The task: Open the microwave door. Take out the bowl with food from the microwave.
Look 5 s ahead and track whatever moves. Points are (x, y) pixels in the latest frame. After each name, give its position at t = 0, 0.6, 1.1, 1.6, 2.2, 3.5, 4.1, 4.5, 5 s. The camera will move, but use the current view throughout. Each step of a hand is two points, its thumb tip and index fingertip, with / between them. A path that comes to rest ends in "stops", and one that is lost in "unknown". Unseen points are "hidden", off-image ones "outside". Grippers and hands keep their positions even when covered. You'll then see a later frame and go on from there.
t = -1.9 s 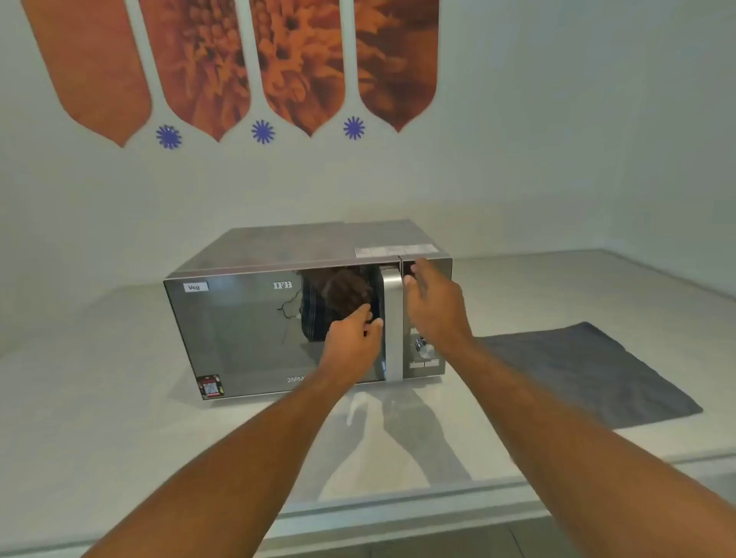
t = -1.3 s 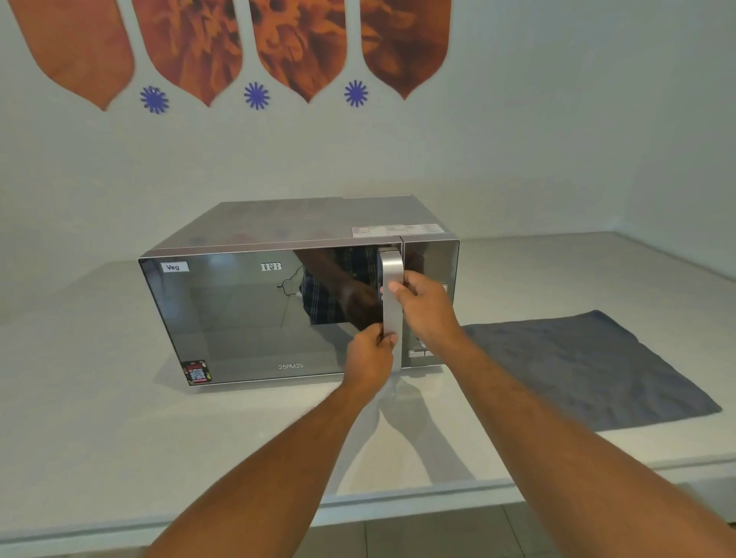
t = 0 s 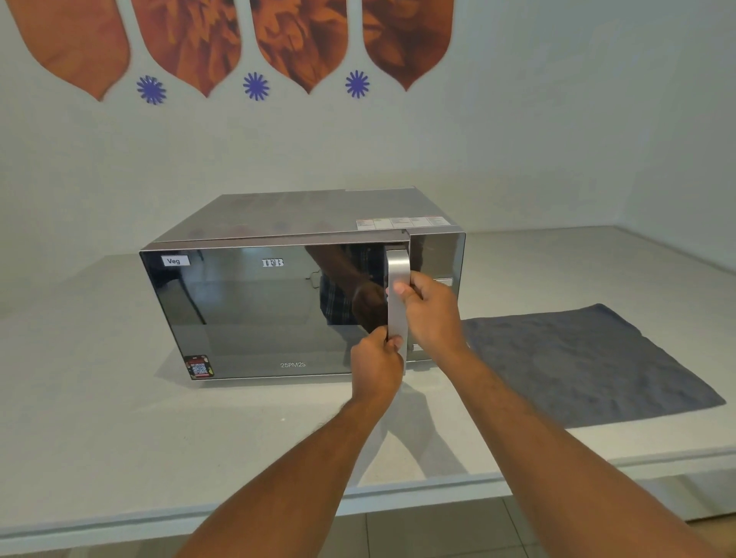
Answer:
microwave door: (282, 312) (266, 337) (223, 378) (194, 390) (137, 404) (91, 392) stops
left hand: (400, 333)/(397, 336) (393, 405)/(379, 391) (382, 512)/(397, 449) (363, 505)/(284, 433) (244, 453)/(145, 412) (280, 290)/(271, 283) (277, 269)/(287, 278) (277, 276)/(290, 280) (298, 316)/(295, 293)
right hand: (397, 280)/(394, 287) (415, 292)/(412, 277) (342, 350)/(326, 335) (327, 352)/(313, 344) (306, 355)/(298, 350) (317, 279)/(327, 272) (321, 263)/(320, 272) (320, 264)/(311, 275) (320, 324)/(319, 291)

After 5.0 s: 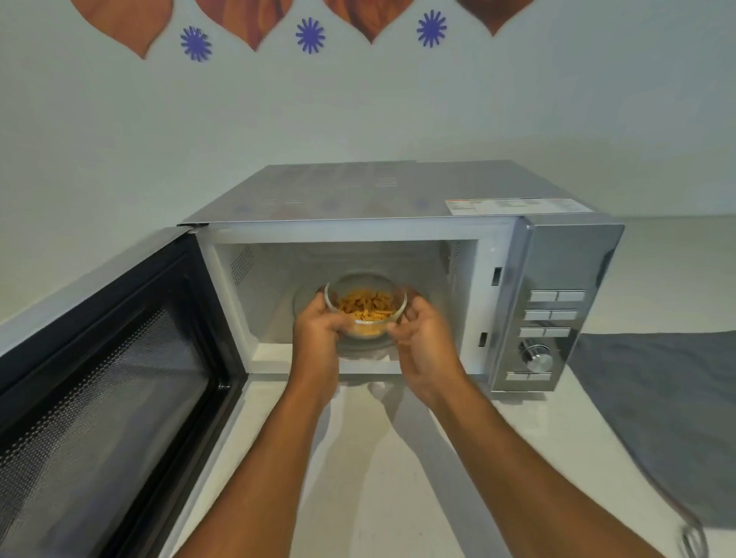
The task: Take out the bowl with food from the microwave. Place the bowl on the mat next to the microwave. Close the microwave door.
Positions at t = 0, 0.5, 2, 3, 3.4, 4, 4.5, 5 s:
microwave door: (103, 403) (103, 403) (103, 403) (103, 403) (103, 403) (142, 432) (263, 366) (315, 346)
glass bowl with food: (367, 307) (471, 387) outside stops
left hand: (360, 327)/(355, 294) (465, 433)/(451, 365) (728, 426)/(671, 355) (318, 553)/(302, 509) outside outside outside outside
right hand: (386, 337)/(385, 293) (494, 426)/(507, 361) outside (423, 500)/(407, 488) outside unknown

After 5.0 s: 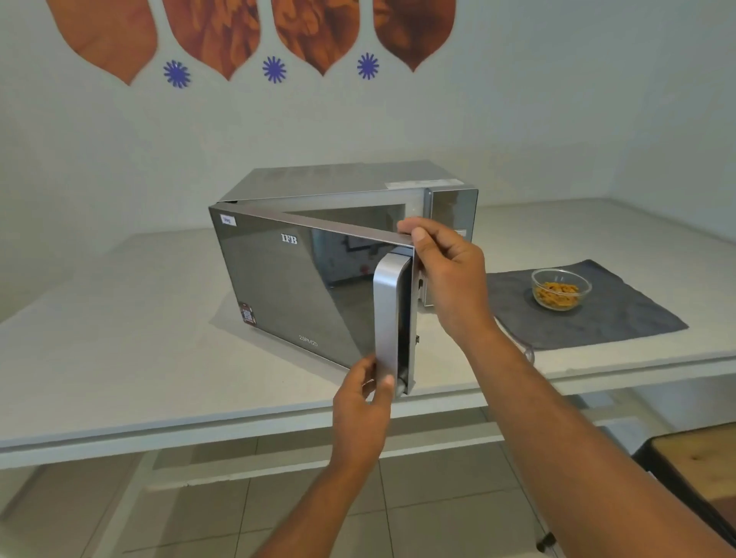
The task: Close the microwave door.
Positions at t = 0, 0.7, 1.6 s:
microwave door: (305, 293) (319, 269) (318, 267)
left hand: (390, 377)/(382, 352) (422, 293)/(421, 289) (423, 275)/(418, 273)
right hand: (419, 235)/(405, 224) (431, 239)/(430, 231) (427, 226)/(430, 217)

